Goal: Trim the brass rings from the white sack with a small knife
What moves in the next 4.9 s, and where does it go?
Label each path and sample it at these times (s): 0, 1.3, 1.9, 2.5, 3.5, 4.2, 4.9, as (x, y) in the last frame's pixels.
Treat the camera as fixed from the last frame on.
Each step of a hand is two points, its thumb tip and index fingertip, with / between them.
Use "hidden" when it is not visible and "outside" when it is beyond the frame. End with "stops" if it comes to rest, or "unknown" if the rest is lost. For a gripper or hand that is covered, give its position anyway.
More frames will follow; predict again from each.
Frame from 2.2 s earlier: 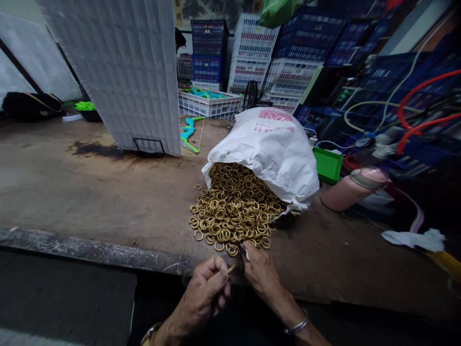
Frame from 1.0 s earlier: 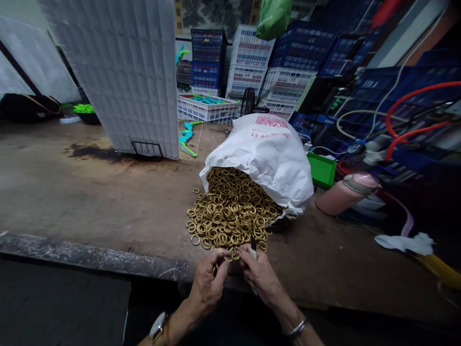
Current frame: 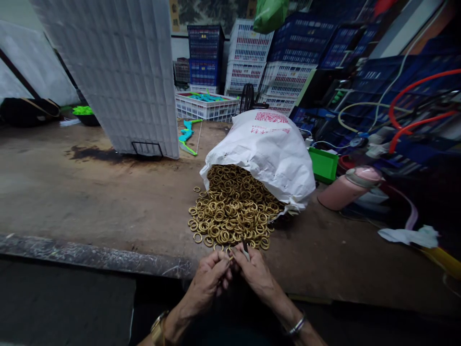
small knife with white handle: (246, 252) (233, 256) (243, 252) (235, 257) (244, 258) (241, 257) (234, 270)
handful of brass rings: hidden (201, 289) (211, 285) (210, 279) (214, 272) hidden hidden
brass ring: (230, 259) (211, 271) hidden hidden hidden hidden hidden
brass ring: hidden hidden hidden hidden (231, 265) (228, 263) (219, 261)
left hand: (230, 257)/(230, 267) (209, 264)/(212, 269) (222, 259)/(221, 265) (217, 256)/(216, 258) (228, 263)/(232, 266) (230, 263)/(229, 273) (226, 265)/(223, 275)
right hand: (232, 248)/(236, 261) (237, 259)/(231, 251) (244, 254)/(237, 255) (236, 258)/(232, 252) (228, 262)/(230, 265) (229, 254)/(230, 268) (241, 280)/(226, 272)

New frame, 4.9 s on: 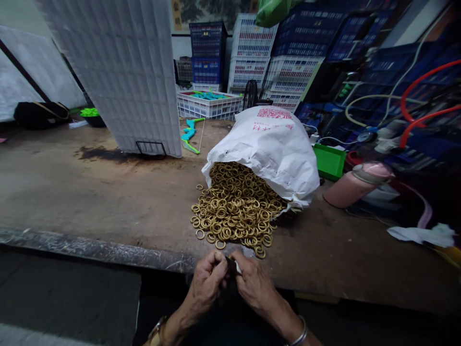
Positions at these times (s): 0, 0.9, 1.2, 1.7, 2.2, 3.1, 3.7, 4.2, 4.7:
small knife with white handle: (236, 265) (237, 261) (238, 259) (240, 254) (240, 251) (231, 264) (226, 255) (224, 252) (237, 250)
handful of brass rings: hidden (201, 275) (207, 275) (210, 266) (210, 266) (209, 266) hidden hidden hidden
brass ring: (220, 257) (208, 261) hidden hidden hidden hidden hidden hidden hidden
left hand: (227, 260)/(224, 270) (208, 256)/(213, 251) (215, 254)/(214, 262) (225, 257)/(228, 266) (225, 256)/(226, 269) (222, 257)/(217, 271) (213, 293)/(208, 307) unknown
right hand: (242, 275)/(228, 267) (236, 265)/(235, 260) (238, 261)/(236, 259) (228, 250)/(231, 260) (226, 248)/(229, 259) (237, 270)/(223, 262) (232, 259)/(222, 250) (235, 256)/(225, 251) (227, 249)/(230, 258)

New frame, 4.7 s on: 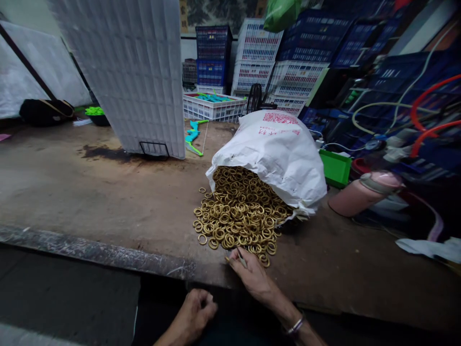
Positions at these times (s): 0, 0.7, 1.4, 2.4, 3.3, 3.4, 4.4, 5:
small knife with white handle: (241, 259) (242, 260) (243, 257) (232, 246) (244, 245) (244, 246) (241, 248) (233, 260)
brass ring: (230, 259) (226, 264) (227, 266) (215, 268) hidden hidden hidden hidden
brass ring: hidden hidden hidden hidden (227, 247) (227, 247) (227, 256) (220, 255)
left hand: (218, 304)/(208, 312) (226, 266)/(227, 275) (225, 264)/(225, 277) (218, 263)/(218, 270) (231, 252)/(227, 256) (231, 252)/(228, 258) (227, 254)/(225, 262) (228, 255)/(224, 261)
right hand: (231, 257)/(234, 266) (230, 256)/(231, 266) (232, 257)/(231, 264) (238, 249)/(232, 236) (229, 243)/(232, 251) (228, 244)/(231, 253) (229, 244)/(232, 259) (239, 267)/(228, 260)

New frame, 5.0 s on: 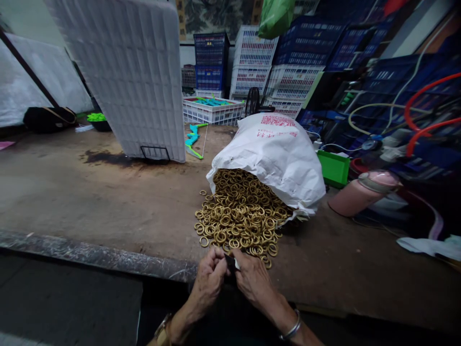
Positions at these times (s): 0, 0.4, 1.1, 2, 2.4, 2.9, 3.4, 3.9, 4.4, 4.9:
small knife with white handle: (234, 262) (239, 255) (239, 258) (237, 257) (237, 261) (234, 260) (223, 241) (235, 240) (241, 241) (240, 246)
handful of brass rings: hidden hidden hidden hidden hidden (219, 282) (203, 281) (205, 275) hidden hidden
brass ring: hidden hidden (223, 261) (225, 266) (225, 265) (225, 277) hidden hidden hidden hidden
left hand: (229, 257)/(226, 263) (227, 261)/(225, 267) (220, 255)/(218, 263) (224, 260)/(223, 269) (223, 261)/(221, 268) (225, 270)/(222, 279) (206, 259)/(209, 267) (212, 254)/(213, 263) (223, 258)/(230, 251) (225, 249)/(226, 252)
right hand: (241, 269)/(230, 262) (241, 258)/(234, 256) (229, 253)/(228, 261) (226, 252)/(228, 261) (231, 261)/(226, 265) (241, 268)/(231, 260) (230, 243)/(225, 238) (231, 241)/(230, 245) (233, 250)/(237, 254) (229, 243)/(229, 246)

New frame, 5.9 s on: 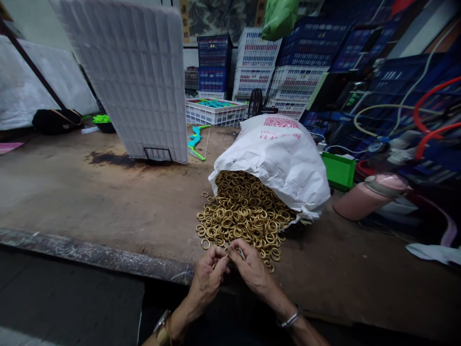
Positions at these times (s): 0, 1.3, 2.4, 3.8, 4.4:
small knife with white handle: (241, 254) (233, 260) (236, 252) (239, 255) (239, 254)
brass ring: (227, 253) (223, 256) (221, 258) (222, 268) (223, 264)
left hand: (229, 255)/(227, 261) (226, 257)/(223, 262) (219, 259)/(218, 264) (222, 265)/(222, 265) (221, 263)/(221, 270)
right hand: (230, 247)/(231, 255) (240, 267)/(231, 260) (222, 251)/(224, 266) (223, 254)/(229, 267) (225, 256)/(229, 267)

